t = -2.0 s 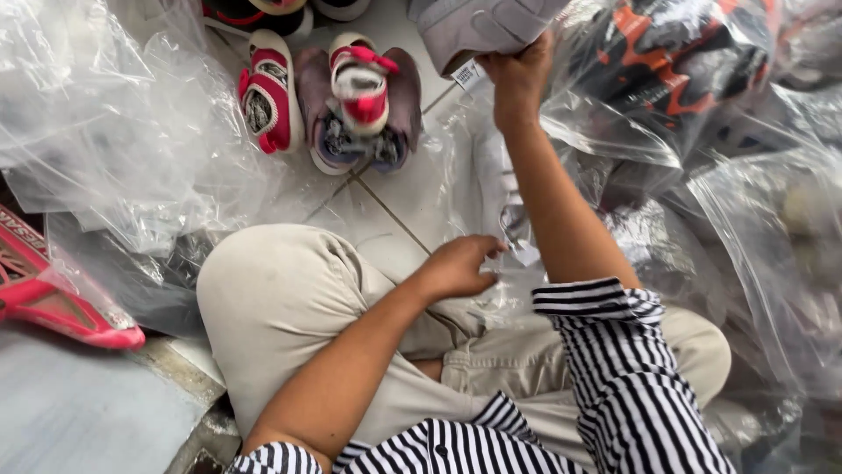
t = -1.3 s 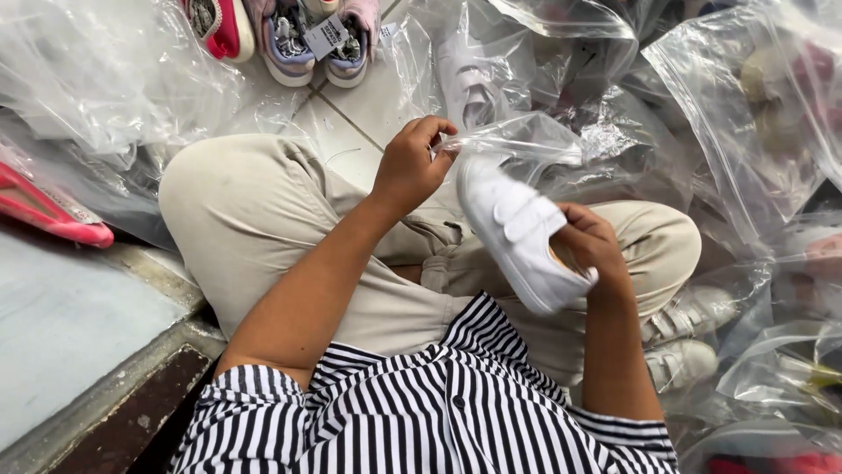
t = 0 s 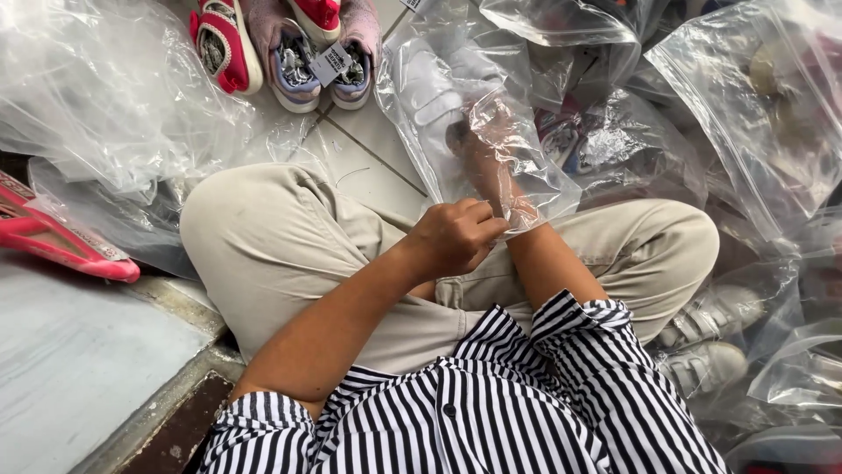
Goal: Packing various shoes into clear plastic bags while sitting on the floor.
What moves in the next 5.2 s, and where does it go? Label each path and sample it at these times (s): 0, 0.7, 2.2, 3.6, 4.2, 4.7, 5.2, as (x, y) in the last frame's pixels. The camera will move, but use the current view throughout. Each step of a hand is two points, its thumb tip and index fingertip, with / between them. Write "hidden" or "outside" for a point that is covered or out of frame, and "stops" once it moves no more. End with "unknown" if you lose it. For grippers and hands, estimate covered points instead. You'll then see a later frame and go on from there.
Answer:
white velcro sneaker with tan insole: (432, 103) (450, 106) stops
clear zip plastic bag: (474, 125) (487, 145) (598, 81) (461, 125) stops
left hand: (489, 232)/(502, 227) (431, 237)/(407, 182) (375, 48)/(353, 86) (527, 157)/(513, 158) (532, 163)/(523, 160) stops
right hand: (480, 144)/(490, 133) (569, 225)/(597, 200) unknown

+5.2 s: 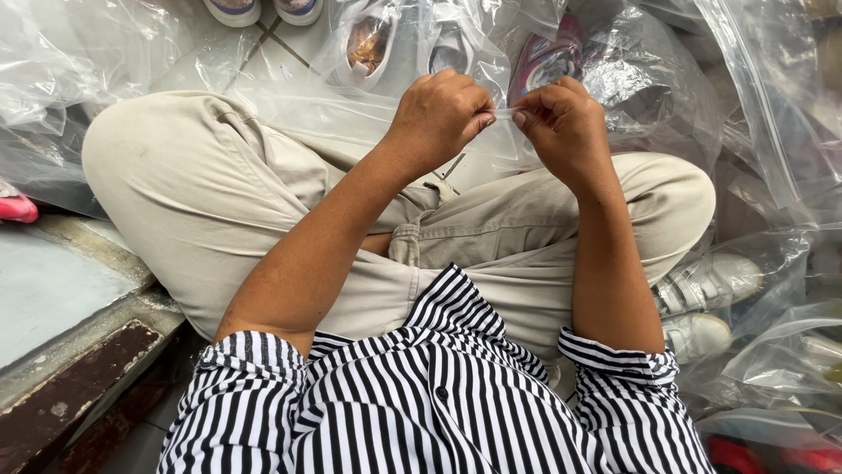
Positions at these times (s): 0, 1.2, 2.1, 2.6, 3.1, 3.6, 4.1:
left hand: (491, 117)/(480, 114) (496, 121)/(484, 118) (488, 128)/(480, 115) (476, 124)/(465, 119) (478, 121)/(467, 120) (466, 122)/(457, 111) (459, 122)/(457, 116)
right hand: (515, 117)/(515, 110) (516, 122)/(512, 121) (525, 120)/(517, 123) (492, 127)/(493, 116) (501, 122)/(495, 124) (516, 114)/(512, 117) (484, 118)/(484, 118)

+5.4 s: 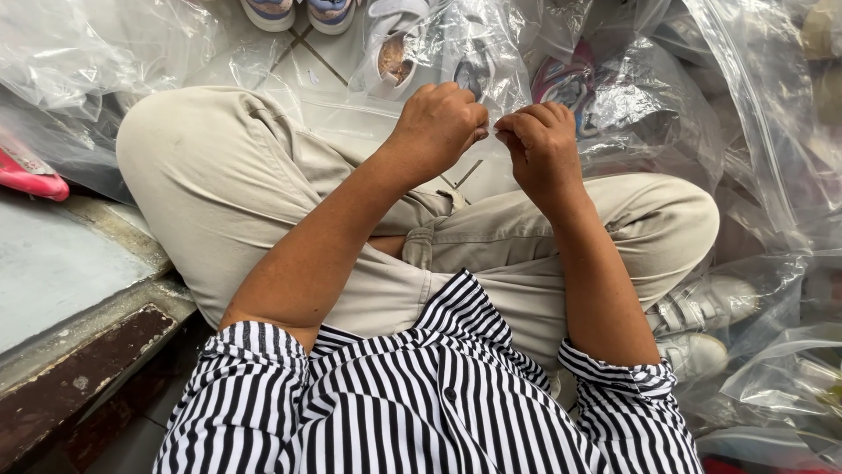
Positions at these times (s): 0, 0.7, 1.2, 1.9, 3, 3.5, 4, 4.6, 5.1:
left hand: (483, 133)/(471, 128) (482, 134)/(472, 127) (485, 136)/(470, 131) (471, 140)/(471, 131) (466, 133)/(458, 129) (459, 130)/(455, 128) (451, 132)/(450, 121) (447, 128)/(443, 128) (446, 125)/(431, 134)
right hand: (502, 126)/(502, 128) (501, 131)/(502, 129) (498, 132)/(497, 134) (494, 136)/(497, 135) (489, 130)/(487, 135) (473, 136)/(476, 132) (487, 128)/(489, 131) (471, 136)/(474, 124) (478, 126)/(471, 135)

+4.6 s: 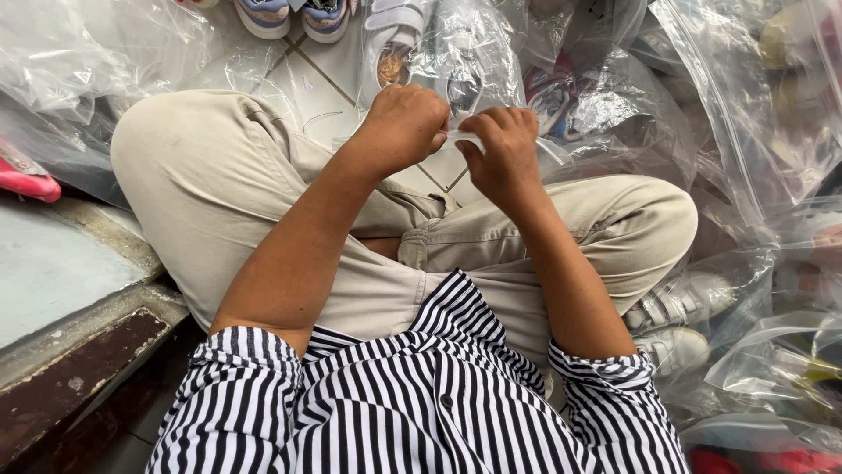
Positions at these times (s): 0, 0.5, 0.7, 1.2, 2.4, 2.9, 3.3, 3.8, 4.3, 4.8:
left hand: (439, 133)/(435, 132) (438, 130)/(424, 138) (436, 127)/(423, 138) (421, 144)/(415, 137) (405, 143)/(401, 137) (408, 143)/(405, 142) (405, 140)/(408, 146) (401, 139)/(394, 137) (401, 140)/(394, 142) (395, 135)/(391, 128)
right hand: (463, 140)/(465, 128) (469, 130)/(463, 138) (471, 131)/(464, 139) (454, 144)/(457, 140) (443, 142)/(446, 141) (423, 144)/(429, 144) (433, 141)/(433, 148) (433, 142)/(432, 142) (412, 144)/(418, 142) (428, 139)/(429, 138)

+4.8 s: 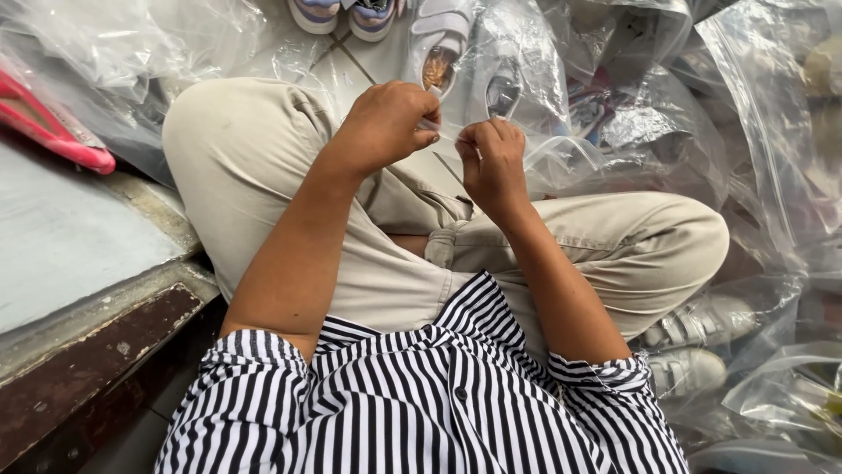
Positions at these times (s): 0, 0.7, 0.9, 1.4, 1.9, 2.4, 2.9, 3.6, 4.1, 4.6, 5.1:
white velcro sneaker with tan insole: (439, 43) (439, 43) (439, 43) (439, 43) (439, 43) (439, 43) (439, 43) (439, 43) (510, 100) hidden hidden
white velcro sneaker with grey insole: (501, 68) (501, 68) (501, 68) (501, 68) (501, 68) (501, 68) (501, 68) (501, 68) (628, 144) hidden hidden
clear zip plastic bag: (476, 76) (476, 74) (475, 74) (476, 71) (481, 75) (483, 77) (459, 76) (470, 78) (615, 84) outside outside
left hand: (432, 137)/(429, 130) (429, 135)/(432, 138) (433, 136)/(430, 126) (423, 129)/(422, 128) (436, 143)/(424, 128) (414, 77)/(409, 85) (352, 37)/(335, 55) (350, 68)/(336, 83) outside outside outside
right hand: (464, 144)/(465, 142) (455, 140)/(456, 145) (457, 138)/(461, 142) (447, 135)/(449, 135) (448, 133)/(449, 137) (461, 119)/(471, 127) (534, 181)/(541, 176) (487, 187)/(520, 157) outside outside outside

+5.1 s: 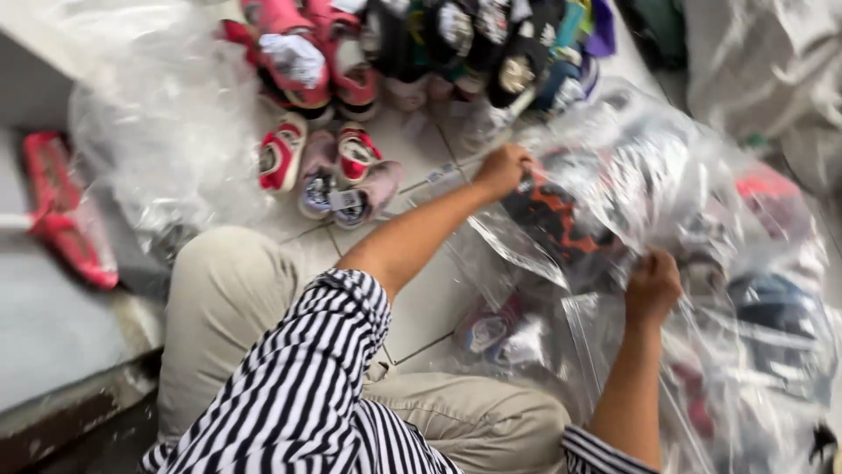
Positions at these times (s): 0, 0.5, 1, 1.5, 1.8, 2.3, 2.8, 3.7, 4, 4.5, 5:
clear zip plastic bag: (638, 178) (643, 270) stops
clear empty plastic bag: hidden hidden outside outside (345, 96) (406, 253) (382, 283) (393, 280) (408, 250) (404, 280) (394, 281)
left hand: (530, 165)/(535, 165) (307, 99)/(319, 96) (244, 8)/outside outside (247, 95)/(233, 98) (332, 226)/(334, 234) (325, 237)/(327, 220) (347, 258)/(350, 248) (311, 248)/(270, 225) (297, 277)/(318, 267) (307, 304)/(323, 292)
right hand: (651, 259)/(649, 250) (633, 262)/(648, 241) (456, 232)/(463, 221) (426, 239)/(428, 233) (404, 211)/(412, 190) (492, 264)/(514, 252) (453, 291)/(463, 276) (446, 297)/(448, 297) (513, 314)/(544, 329) (508, 329)/(501, 310) (484, 316)/(470, 306)

